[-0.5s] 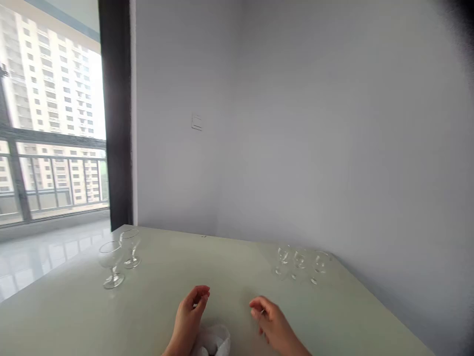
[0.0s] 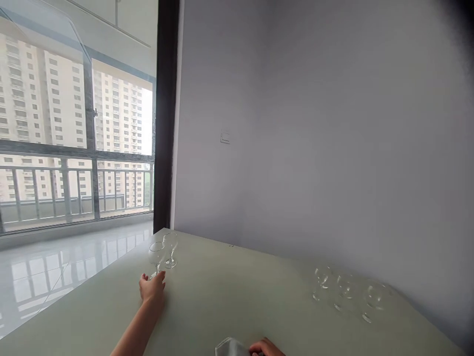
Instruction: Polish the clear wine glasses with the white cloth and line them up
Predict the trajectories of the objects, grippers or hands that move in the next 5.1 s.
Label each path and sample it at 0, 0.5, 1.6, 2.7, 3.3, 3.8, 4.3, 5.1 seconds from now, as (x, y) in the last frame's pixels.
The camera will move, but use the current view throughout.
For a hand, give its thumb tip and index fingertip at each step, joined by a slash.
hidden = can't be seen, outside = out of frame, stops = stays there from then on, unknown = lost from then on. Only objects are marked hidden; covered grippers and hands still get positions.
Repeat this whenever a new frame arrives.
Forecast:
white cloth: (232, 348) (232, 348) (311, 354) outside (304, 350) (304, 350) outside (279, 350)
clear wine glass: (156, 259) (166, 271) (232, 308) (244, 313) (251, 323) (258, 331) outside (254, 329)
left hand: (159, 266)/(153, 266) (174, 266)/(175, 267) (235, 317)/(231, 318) (247, 325)/(244, 325) unknown

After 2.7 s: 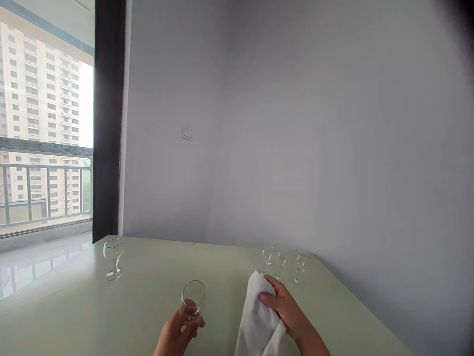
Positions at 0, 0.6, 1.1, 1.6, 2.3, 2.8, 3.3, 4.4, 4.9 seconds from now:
white cloth: (258, 318) (241, 319) (239, 318) (203, 347) (221, 326) (215, 326) (207, 341) (215, 336) (214, 327)
clear wine glass: (191, 304) (199, 311) (205, 318) (206, 343) (201, 317) (200, 316) (205, 330) (205, 331) (210, 323)
right hand: (262, 297)/(260, 291) (239, 295)/(243, 297) (238, 304)/(237, 301) outside/(193, 344) (227, 316)/(224, 307) (218, 325)/(217, 320) outside/(201, 341) outside/(208, 336) (217, 329)/(211, 324)

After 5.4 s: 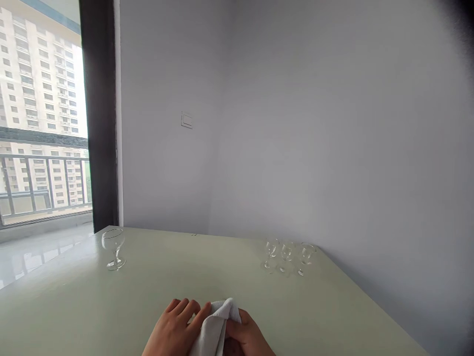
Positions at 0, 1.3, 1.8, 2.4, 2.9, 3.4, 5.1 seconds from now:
white cloth: (216, 325) (222, 346) (227, 336) (219, 332) (222, 336) hidden (222, 311)
clear wine glass: (210, 318) (212, 341) (211, 329) (215, 319) (208, 340) (208, 321) (211, 301)
left hand: (198, 327)/(212, 310) outside (202, 345)/(209, 323) (193, 318)/(208, 306) (203, 355)/outside (200, 324)/(198, 345) (212, 321)/(208, 330)
right hand: (224, 316)/(211, 316) outside/(226, 336) outside/(221, 333) (216, 345)/(216, 317) outside/(204, 352) unknown

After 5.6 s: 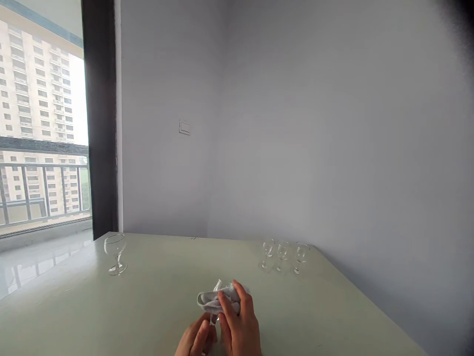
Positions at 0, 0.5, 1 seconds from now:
white cloth: (220, 300) (225, 312) (222, 311)
clear wine glass: (216, 302) (210, 299) (204, 296)
right hand: (225, 313)/(219, 295) (208, 321)/(209, 320) (237, 298)/(231, 292)

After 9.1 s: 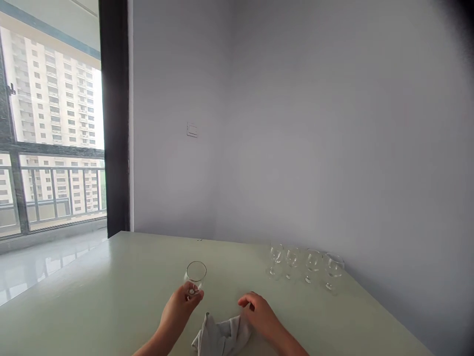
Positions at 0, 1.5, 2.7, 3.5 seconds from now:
white cloth: (220, 335) (224, 321) hidden (228, 322)
clear wine glass: (195, 281) (183, 302) (214, 321) (220, 312)
left hand: (202, 289)/(196, 296) (203, 316)/(197, 325) (192, 326)/(204, 317) (210, 324)/(208, 314)
right hand: (248, 315)/(239, 308) (236, 333)/(238, 318) unknown

